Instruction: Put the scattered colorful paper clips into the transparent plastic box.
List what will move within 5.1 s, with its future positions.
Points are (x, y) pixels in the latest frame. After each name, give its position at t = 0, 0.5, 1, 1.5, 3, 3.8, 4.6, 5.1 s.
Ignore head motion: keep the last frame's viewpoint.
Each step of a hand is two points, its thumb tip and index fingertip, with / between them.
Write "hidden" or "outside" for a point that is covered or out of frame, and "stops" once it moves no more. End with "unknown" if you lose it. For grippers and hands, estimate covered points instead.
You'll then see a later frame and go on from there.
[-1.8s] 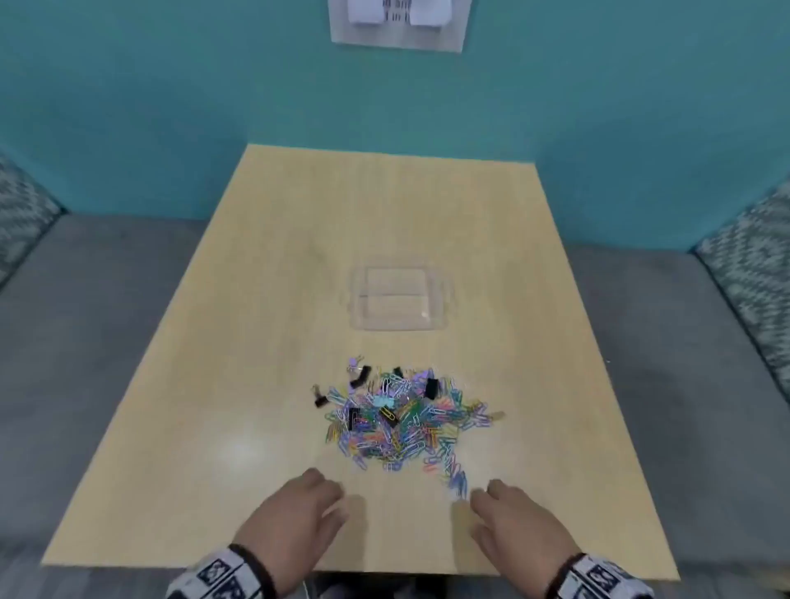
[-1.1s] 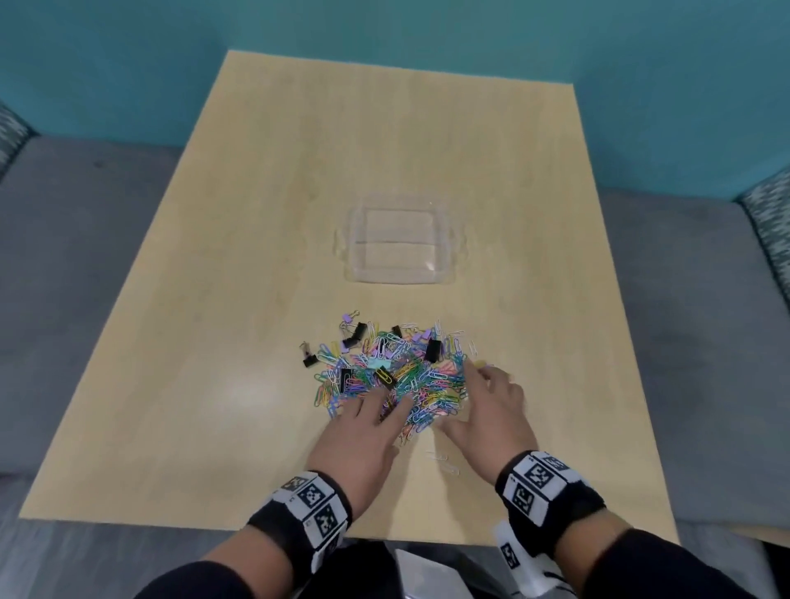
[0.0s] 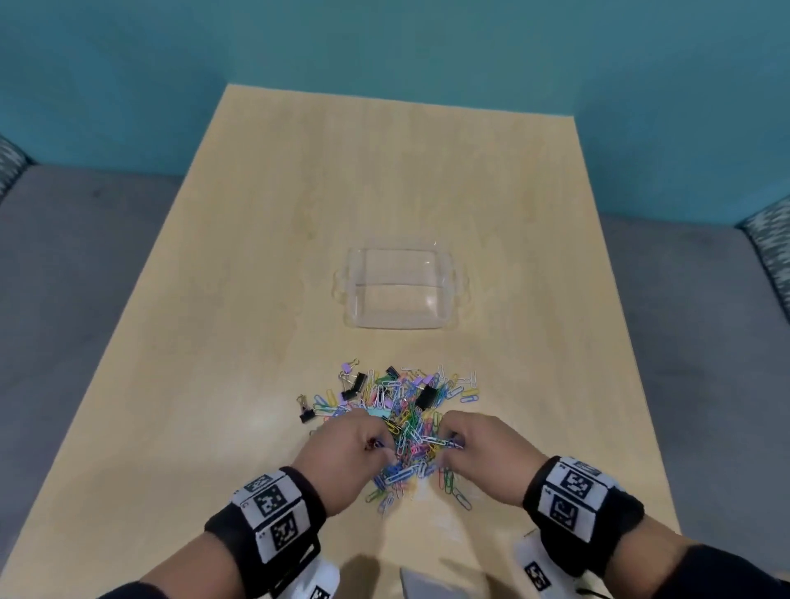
colorful paper clips: (407, 438) (397, 435) (397, 435) (395, 428) (402, 442) (406, 443) (398, 424) (398, 424)
left hand: (390, 451)/(393, 456) (377, 290)/(378, 296) (346, 369)/(348, 368) (381, 526)/(381, 462) (384, 446)/(382, 452) (383, 444)/(379, 443) (360, 289)/(364, 281) (336, 472)/(341, 450)
right hand: (440, 453)/(449, 450) (424, 307)/(430, 303) (452, 372)/(449, 344) (421, 498)/(420, 434) (427, 450)/(428, 439) (434, 437)/(435, 431) (453, 285)/(447, 277) (471, 453)/(461, 432)

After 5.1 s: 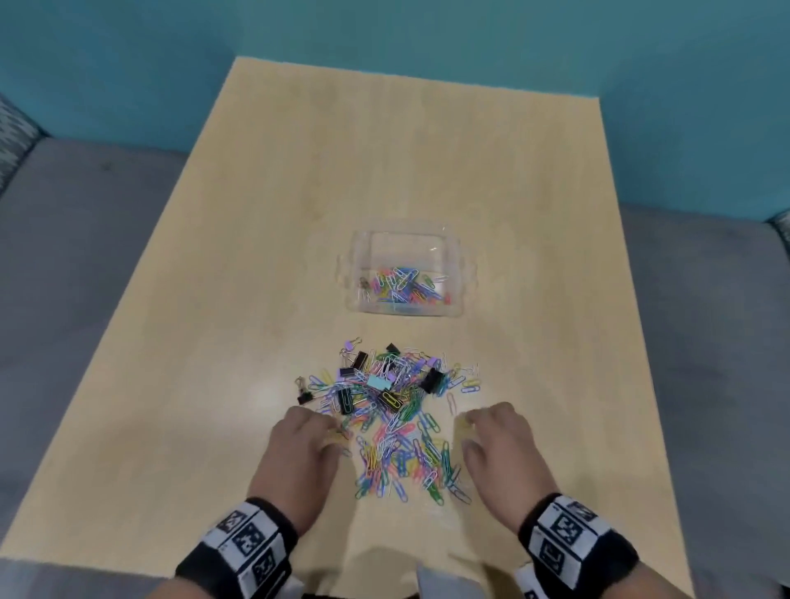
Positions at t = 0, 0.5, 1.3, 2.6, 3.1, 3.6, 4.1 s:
colorful paper clips: (397, 426) (403, 441) (403, 423) (398, 421) (398, 421) (398, 437) (399, 438)
left hand: (331, 456)/(338, 435) (372, 516)/(371, 442) (367, 461)/(376, 455) (348, 296)/(353, 289) (348, 499)/(345, 458) (359, 518)/(369, 504) (388, 468)/(391, 411)
right hand: (469, 444)/(460, 423) (442, 521)/(448, 440) (435, 448)/(427, 437) (454, 300)/(449, 286) (430, 488)/(432, 431) (442, 535)/(432, 522) (396, 480)/(407, 411)

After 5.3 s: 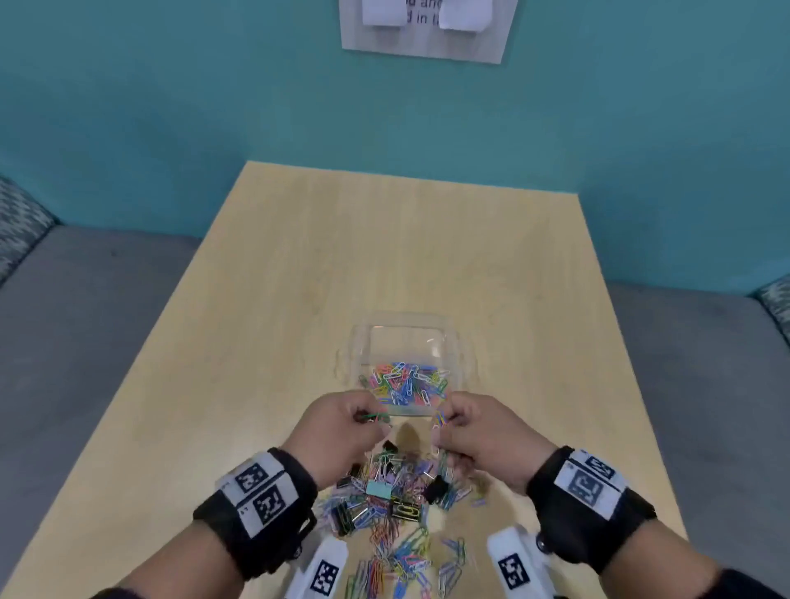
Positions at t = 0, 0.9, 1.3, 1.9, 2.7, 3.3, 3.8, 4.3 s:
colorful paper clips: (401, 519) (401, 519) (399, 549) (403, 539) (405, 552) (400, 536) (400, 536) (401, 560)
left hand: (384, 429)/(381, 431) outside/(319, 552) outside/(350, 582) (397, 581)/(401, 524) (379, 553)/(382, 559) (384, 398)/(387, 395) (321, 477)/(332, 482) outside/(365, 598)
right hand: (430, 439)/(446, 434) (467, 547)/(472, 486) outside/(454, 554) (414, 579)/(408, 516) (447, 558)/(435, 556) (439, 406)/(437, 402) (476, 498)/(469, 495) outside

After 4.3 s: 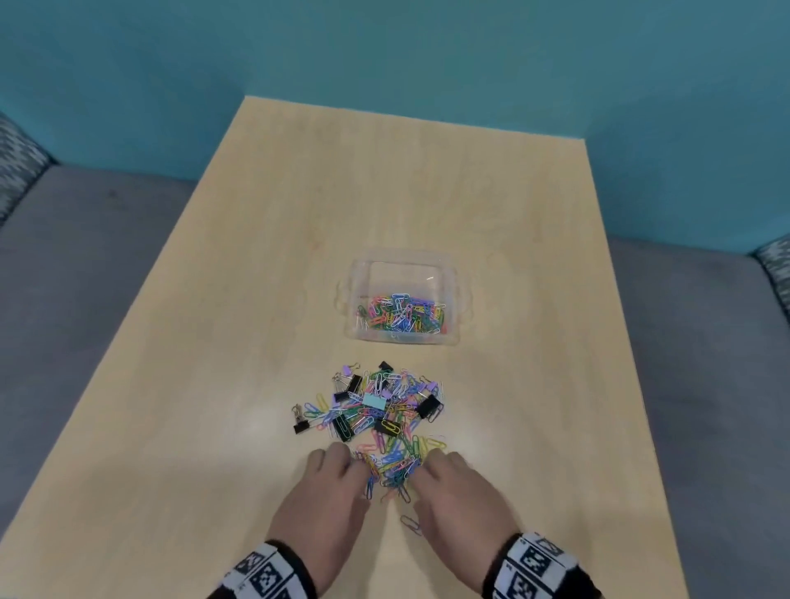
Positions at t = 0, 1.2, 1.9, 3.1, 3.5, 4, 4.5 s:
colorful paper clips: (394, 459) (391, 463) (402, 298) (391, 462) (392, 460) (393, 463) (404, 393)
left hand: (362, 524)/(361, 490) (374, 456)/(379, 459) (384, 290)/(381, 290) (359, 513)/(357, 450) (380, 471)/(395, 450) (371, 491)/(386, 477) (375, 389)/(374, 392)
right hand: (422, 521)/(416, 496) (418, 464)/(416, 464) (433, 301)/(439, 296) (428, 511)/(433, 455) (409, 494)/(395, 450) (433, 479)/(403, 459) (429, 401)/(425, 400)

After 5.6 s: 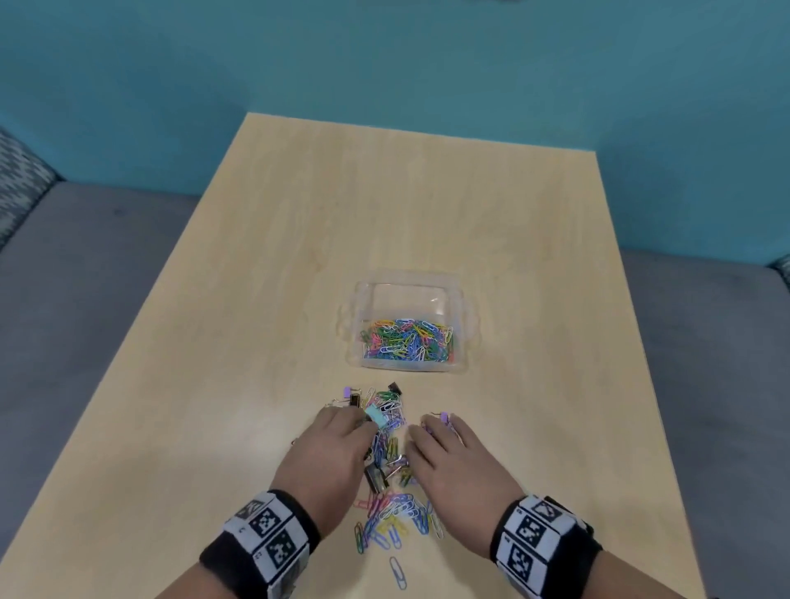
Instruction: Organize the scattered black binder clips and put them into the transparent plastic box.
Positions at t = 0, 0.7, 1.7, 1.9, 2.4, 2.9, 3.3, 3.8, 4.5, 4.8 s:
colorful paper clips: (393, 488) (389, 515) (387, 526) (387, 526) (387, 526) (387, 526) (397, 519) (393, 528) (374, 521) (375, 516)
large black binder clip: (377, 477) (356, 480) hidden hidden (300, 522) (278, 504) (272, 499) stops
large black binder clip: (439, 452) (439, 452) (439, 452) (439, 452) (441, 467) (503, 448) stops
left hand: (353, 454)/(374, 437) (327, 534)/(351, 500) (321, 501)/(350, 482) (320, 502)/(348, 482) (287, 555)/(295, 529) (275, 537)/(276, 492) (360, 585)/(363, 523) (373, 525)/(376, 479) (351, 504)/(335, 467) (355, 501)/(337, 460)
right hand: (439, 489)/(418, 448) (460, 545)/(428, 495) (428, 538)/(411, 499) (444, 530)/(430, 491) (459, 496)/(446, 469) (478, 495)/(459, 462) (458, 509)/(444, 459) (412, 504)/(398, 456) (410, 517)/(389, 473) (416, 525)/(392, 482)

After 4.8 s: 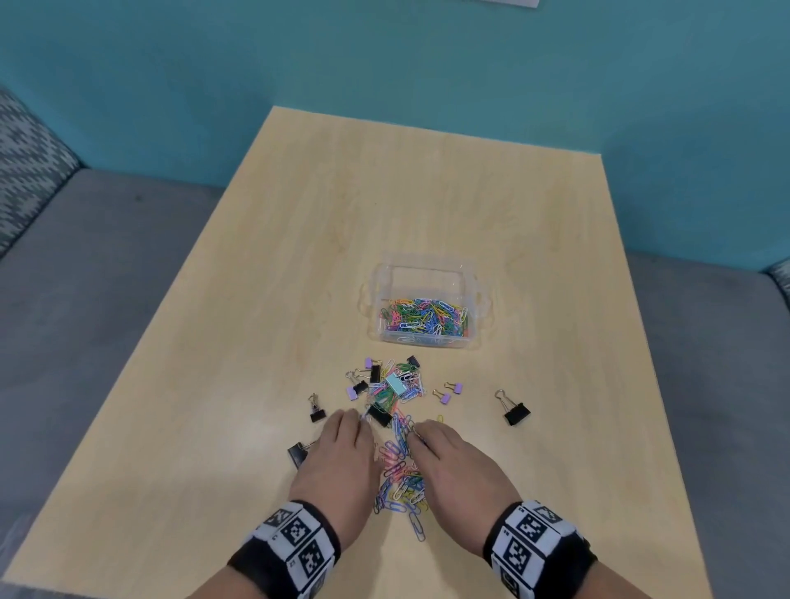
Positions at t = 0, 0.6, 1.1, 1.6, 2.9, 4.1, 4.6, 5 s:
colorful paper clips: (399, 469) (404, 471) (401, 476) (408, 481) (424, 469) (425, 450) (426, 464) (438, 470)
black binder clip: (379, 414) (379, 414) (392, 416) stops
left hand: (378, 458)/(359, 424) (378, 492)/(367, 458) (364, 487)/(372, 447) (376, 489)/(381, 471) (374, 495)/(387, 483) (389, 310)/(396, 304) (392, 493)/(405, 487) (393, 504)/(426, 461)
right hand: (435, 480)/(412, 443) (433, 454)/(408, 405) (428, 454)/(407, 408) (434, 492)/(414, 452) (458, 486)/(453, 481) (488, 336)/(477, 331) (470, 475)/(458, 475) (490, 520)/(461, 475)

